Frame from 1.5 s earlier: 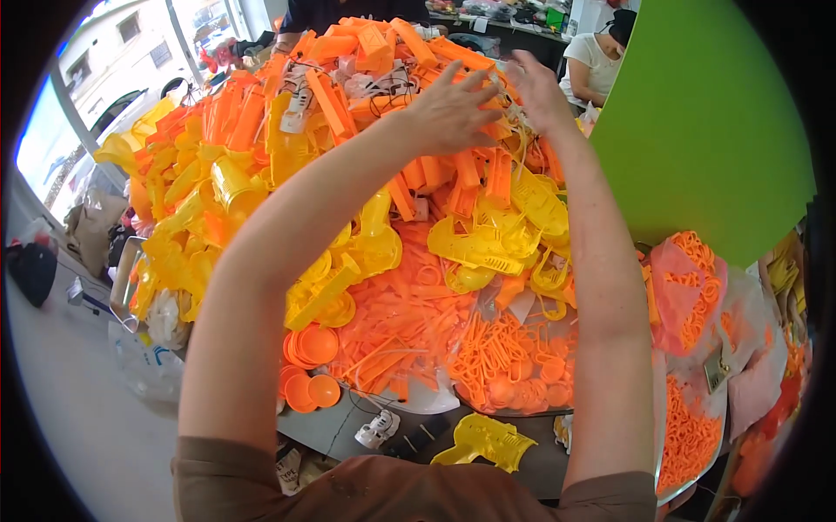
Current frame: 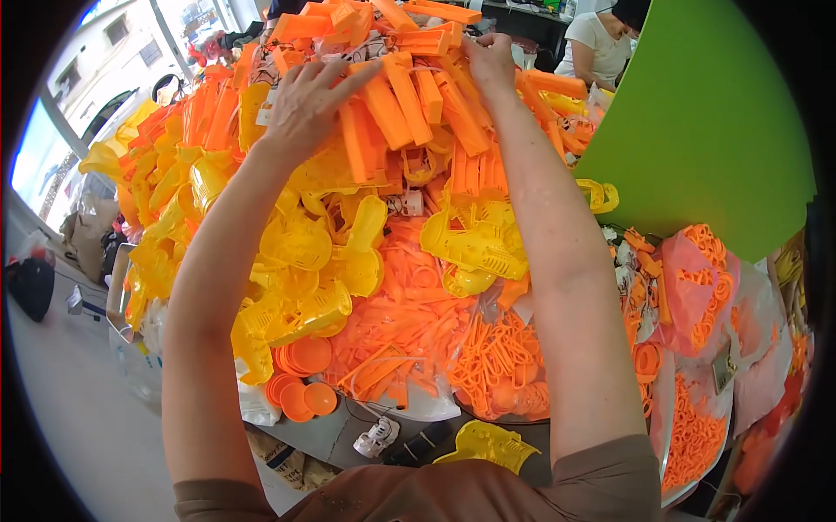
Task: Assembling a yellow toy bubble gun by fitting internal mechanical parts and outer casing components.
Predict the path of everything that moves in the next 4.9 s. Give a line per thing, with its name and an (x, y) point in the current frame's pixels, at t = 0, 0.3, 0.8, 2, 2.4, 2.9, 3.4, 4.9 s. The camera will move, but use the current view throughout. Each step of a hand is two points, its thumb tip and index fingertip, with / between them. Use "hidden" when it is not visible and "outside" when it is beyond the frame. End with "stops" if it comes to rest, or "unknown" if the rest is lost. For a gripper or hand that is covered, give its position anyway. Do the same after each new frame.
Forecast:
bunch of long orange plastic parts with wired motors: (402, 102) (405, 107) (422, 121) stops
left hand: (335, 95)/(381, 64) (329, 98)/(362, 66) (340, 103)/(372, 71) (335, 124)/(372, 82) (373, 376)/(358, 350) (252, 438)/(188, 386) (254, 521)/(205, 516) (244, 446)/(203, 454)
right hand: (457, 41)/(479, 42) (463, 45)/(477, 46) (578, 24)/(579, 29) (515, 1)/outside (341, 123)/(271, 48) (487, 43)/(499, 3) (569, 53)/(572, 56) (534, 54)/(555, 44)

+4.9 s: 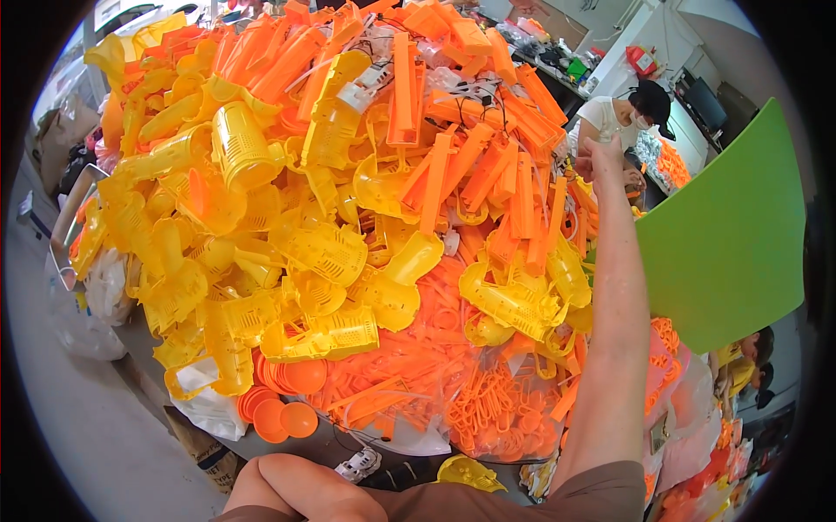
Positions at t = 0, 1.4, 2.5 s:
left hand: (335, 519)/outside outside outside
right hand: (588, 143)/(605, 139) (558, 151)/(562, 134) (505, 122)/(507, 107)

